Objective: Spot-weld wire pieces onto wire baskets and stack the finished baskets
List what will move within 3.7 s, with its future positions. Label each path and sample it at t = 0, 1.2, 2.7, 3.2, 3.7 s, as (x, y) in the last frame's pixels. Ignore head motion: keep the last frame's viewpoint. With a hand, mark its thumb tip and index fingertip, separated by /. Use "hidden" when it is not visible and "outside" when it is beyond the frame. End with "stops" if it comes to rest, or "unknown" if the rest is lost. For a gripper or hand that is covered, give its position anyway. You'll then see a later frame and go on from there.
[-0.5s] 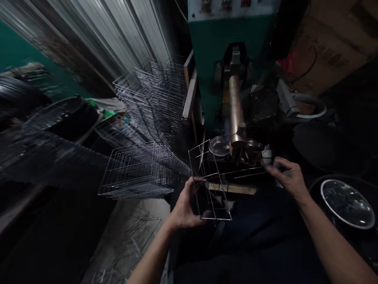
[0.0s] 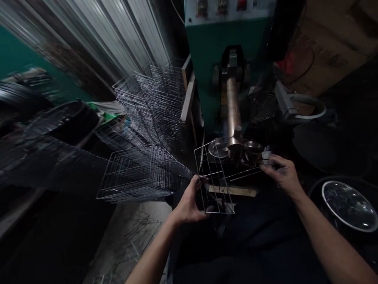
rectangular wire basket: (213, 180) (220, 167) (222, 163) (222, 162) (214, 163)
U-shaped wire piece: (243, 174) (240, 160) (243, 159) (242, 160) (247, 158)
left hand: (211, 209)/(202, 174) (218, 191)/(213, 165) (221, 184)/(216, 163) (220, 184)/(216, 162) (215, 189)/(202, 163)
right hand: (259, 165)/(273, 173) (252, 152)/(261, 157) (255, 148)/(263, 153) (256, 147)/(262, 151) (361, 223)/(363, 222)

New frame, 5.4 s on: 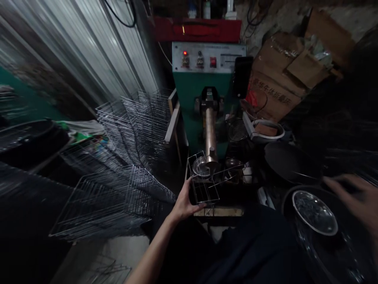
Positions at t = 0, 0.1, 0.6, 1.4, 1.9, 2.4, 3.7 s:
rectangular wire basket: (203, 180) (203, 180) (201, 194) (201, 206) (205, 200) (206, 197) (206, 192)
U-shaped wire piece: (227, 175) (226, 174) (226, 186) (229, 194) (227, 189) (226, 185) (225, 181)
U-shaped wire piece: (307, 176) (271, 163) (242, 163) (238, 169) (222, 183) (222, 179) (222, 175)
left hand: (204, 203)/(194, 176) (204, 202)/(196, 176) (198, 222)/(189, 191) (198, 233)/(191, 200) (202, 227)/(196, 198) (203, 221)/(195, 193) (204, 214)/(198, 189)
right hand: (322, 182)/(328, 183) (289, 165)/(296, 169) (261, 159)/(262, 164) (251, 167)/(255, 173) (233, 174)/(241, 178) (233, 170)/(243, 174) (233, 167)/(240, 172)

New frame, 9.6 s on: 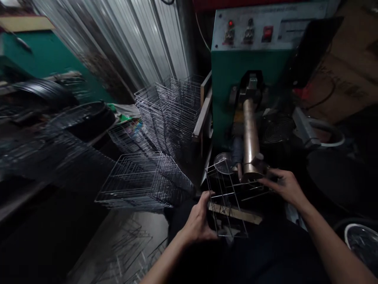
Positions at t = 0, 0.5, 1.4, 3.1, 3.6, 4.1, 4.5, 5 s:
rectangular wire basket: (226, 201) (229, 200) (234, 198) stops
U-shaped wire piece: hidden (248, 185) (252, 186) hidden hidden (260, 187) stops
left hand: (221, 236)/(214, 193) (222, 233)/(219, 195) (226, 233)/(221, 190) (233, 245)/(226, 186) (232, 244)/(228, 188) (229, 239)/(225, 189) (227, 231)/(225, 189) (229, 229)/(226, 189)

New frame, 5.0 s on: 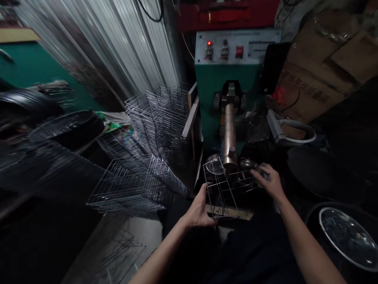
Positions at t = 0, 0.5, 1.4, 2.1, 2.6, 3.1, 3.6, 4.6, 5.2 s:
rectangular wire basket: (220, 189) (217, 185) (219, 181) (218, 179) (220, 233) outside outside outside outside
U-shaped wire piece: (241, 180) (235, 180) (236, 173) (238, 173) hidden hidden hidden hidden hidden
left hand: (216, 219)/(213, 184) (216, 214)/(208, 181) (216, 204)/(210, 176) (217, 203)/(211, 175) (210, 249)/(201, 214) unknown
right hand: (251, 172)/(256, 178) (241, 170)/(250, 175) (241, 164)/(249, 171) (253, 160)/(253, 166) (274, 190)/(270, 185) (253, 193)/(249, 195) (244, 198)/(239, 189) (246, 190)/(242, 184) (243, 184)/(239, 181)

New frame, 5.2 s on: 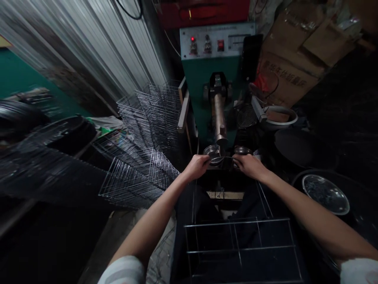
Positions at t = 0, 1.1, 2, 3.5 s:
rectangular wire basket: (239, 246) (244, 245) (254, 283) (203, 185)
left hand: (210, 161)/(209, 166) (209, 161)/(210, 166) (186, 228)/(206, 217) (203, 204)/(199, 189)
right hand: (235, 161)/(232, 160) (235, 160)/(232, 160) (280, 172)/(275, 177) unknown

